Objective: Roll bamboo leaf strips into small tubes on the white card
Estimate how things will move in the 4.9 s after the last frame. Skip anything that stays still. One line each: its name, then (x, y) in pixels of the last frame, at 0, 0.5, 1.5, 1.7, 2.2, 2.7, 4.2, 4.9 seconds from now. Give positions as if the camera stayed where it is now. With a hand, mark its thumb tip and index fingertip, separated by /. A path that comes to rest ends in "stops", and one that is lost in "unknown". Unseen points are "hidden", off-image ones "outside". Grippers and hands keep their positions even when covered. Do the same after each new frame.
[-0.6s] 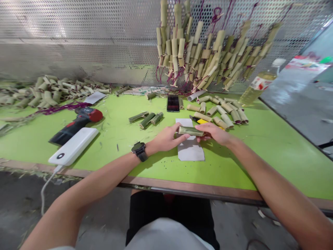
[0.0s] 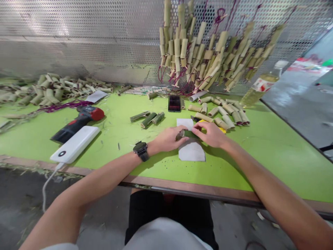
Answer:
short green bamboo tube: (191, 134) (189, 133) (188, 132) (188, 132) (187, 142) (193, 141) stops
left hand: (189, 138)/(189, 131) (191, 140)/(187, 132) (188, 157)/(184, 126) (189, 157)/(185, 126) (188, 157)/(183, 124) (189, 158)/(187, 126) (190, 127)/(189, 130) (191, 136)/(198, 131)
right hand: (192, 129)/(193, 133) (188, 126)/(191, 137) (184, 125)/(188, 129) (184, 126)/(188, 131) (185, 129)/(188, 126) (200, 127)/(201, 120) (198, 133)/(199, 130) (206, 140)/(202, 137)

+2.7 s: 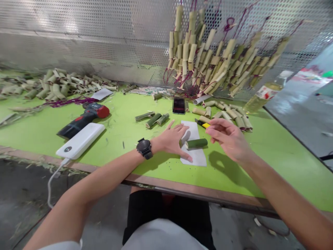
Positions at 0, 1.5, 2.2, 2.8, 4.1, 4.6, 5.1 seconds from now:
short green bamboo tube: (196, 144) (196, 144) (196, 144) (197, 143) (192, 148) (192, 147) (185, 142)
left hand: (192, 160)/(191, 129) (196, 130)/(196, 133) (197, 139)/(204, 135) (198, 144)/(198, 133) (189, 161)/(189, 131) (189, 160)/(189, 131) (189, 159)/(186, 127)
right hand: (207, 131)/(207, 124) (204, 136)/(205, 133) (214, 144)/(209, 140) (227, 156)/(217, 155) (186, 139)/(191, 145) (187, 138)/(192, 145) (182, 132)/(187, 136)

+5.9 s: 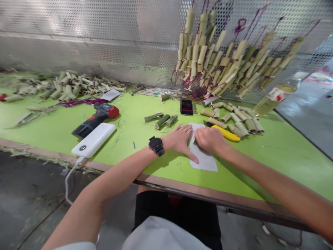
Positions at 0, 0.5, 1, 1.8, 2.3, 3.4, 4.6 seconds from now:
short green bamboo tube: (198, 141) (200, 135) (198, 136) (193, 144) (198, 134) (197, 136) (210, 131)
left hand: (199, 160)/(195, 129) (199, 160)/(195, 127) (199, 160)/(195, 127) (199, 160)/(196, 128) (198, 160)/(196, 127) (199, 162)/(198, 128) (203, 158)/(201, 134)
right hand: (195, 130)/(200, 136) (195, 129)/(200, 134) (195, 129)/(199, 134) (193, 132)/(197, 138) (195, 128)/(199, 135) (194, 129)/(197, 135) (212, 116)/(207, 125)

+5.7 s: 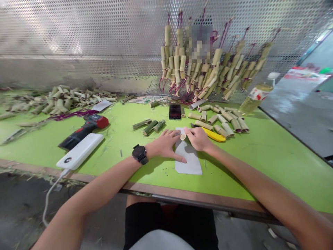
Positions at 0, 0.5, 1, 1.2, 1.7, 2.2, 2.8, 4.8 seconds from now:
short green bamboo tube: (185, 138) (186, 143) (186, 142) (186, 143) (185, 143) (185, 143) (182, 146) (180, 147)
left hand: (186, 164)/(185, 135) (186, 162)/(185, 135) (187, 162)/(185, 135) (186, 162)/(184, 136) (186, 162)/(185, 136) (187, 162)/(184, 136) (187, 153)/(183, 139) unknown
right hand: (183, 128)/(192, 140) (183, 135)/(187, 142) (182, 136)/(188, 142) (182, 137)/(187, 143) (181, 137)/(186, 144) (181, 137)/(185, 145) (179, 135)/(182, 142) (171, 134)/(176, 140)

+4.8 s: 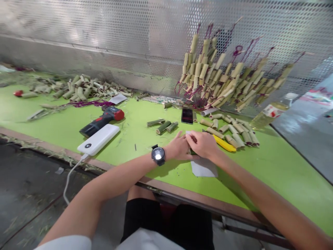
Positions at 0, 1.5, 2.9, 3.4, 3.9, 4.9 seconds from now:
short green bamboo tube: (193, 151) (199, 147) (201, 146) (200, 148) (196, 151) (195, 151)
right hand: (186, 137)/(189, 143) (199, 138)/(201, 146) (200, 139)/(202, 147) (199, 139)/(202, 148) (197, 141)/(198, 148) (196, 141)/(198, 148)

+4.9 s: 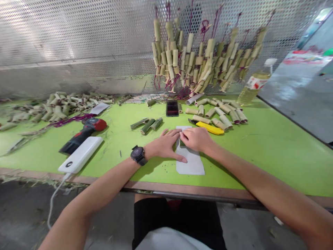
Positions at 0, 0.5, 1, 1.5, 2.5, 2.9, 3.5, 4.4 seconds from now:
short green bamboo tube: (184, 143) (187, 138) (184, 143) (181, 148) (188, 140) (185, 147) (189, 137) (183, 147)

